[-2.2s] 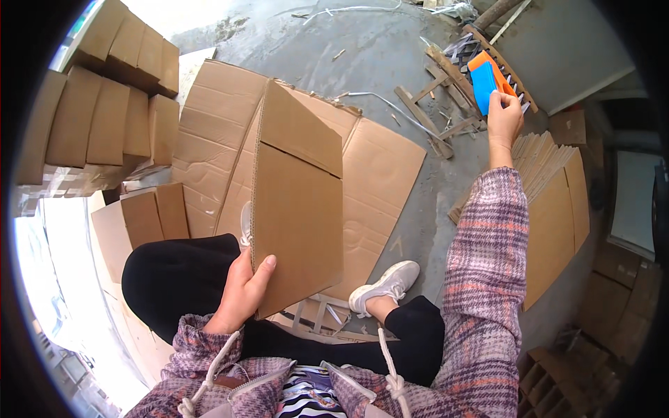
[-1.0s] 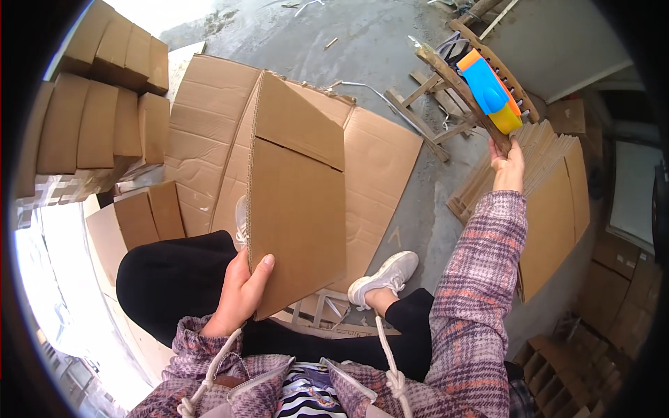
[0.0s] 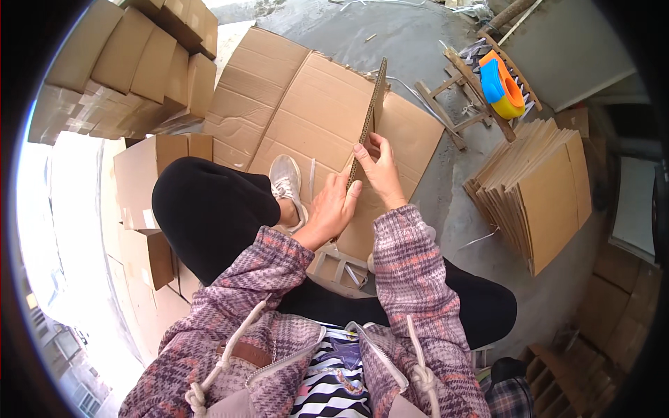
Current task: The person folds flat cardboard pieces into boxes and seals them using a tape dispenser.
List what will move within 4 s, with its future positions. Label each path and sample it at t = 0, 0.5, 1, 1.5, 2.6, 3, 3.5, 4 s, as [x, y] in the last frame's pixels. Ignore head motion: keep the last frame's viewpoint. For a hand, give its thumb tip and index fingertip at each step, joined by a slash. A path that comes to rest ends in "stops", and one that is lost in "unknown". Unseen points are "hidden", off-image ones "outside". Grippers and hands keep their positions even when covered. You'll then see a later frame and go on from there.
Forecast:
brown cardboard box: [368, 131] [362, 153] [385, 169] [382, 174] [372, 171] [369, 170] [368, 175] [379, 170]
left hand: [358, 187]/[350, 172] [348, 174]/[336, 161] [345, 177]/[367, 160] [328, 142]/[339, 137] [329, 195]/[331, 136] [305, 197]/[330, 158] [345, 236]/[355, 197] [357, 235]/[369, 193]
right hand: [359, 144]/[369, 137] [364, 149]/[386, 135] [416, 157]/[452, 140] [438, 194]/[446, 173] [389, 169]/[431, 157] [398, 172]/[437, 155] [395, 145]/[404, 118] [393, 137]/[399, 110]

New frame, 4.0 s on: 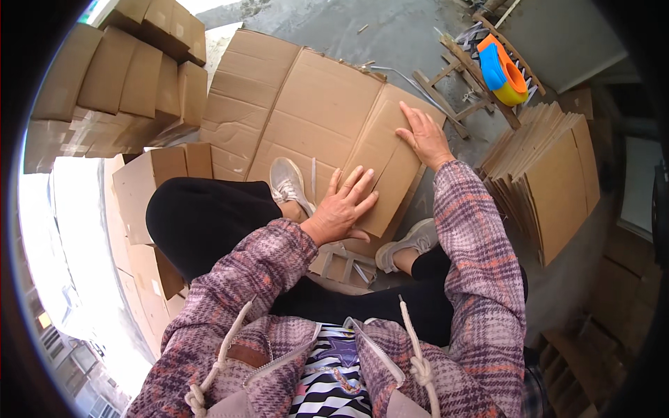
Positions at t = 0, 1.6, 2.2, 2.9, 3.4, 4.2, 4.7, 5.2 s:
brown cardboard box: [385, 167] hidden [382, 179] [374, 183] stops
blue and orange tape dispenser: [502, 71] [502, 71] [495, 60] [402, 131] [400, 132] [405, 134] [406, 143] [421, 150]
right hand: [398, 132]/[402, 103] [456, 73]/[467, 60] [494, 63]/[500, 72] [406, 130]/[408, 136] [409, 132]/[412, 134] [412, 135]/[417, 136] [413, 143]/[422, 147] [428, 152]/[434, 156]

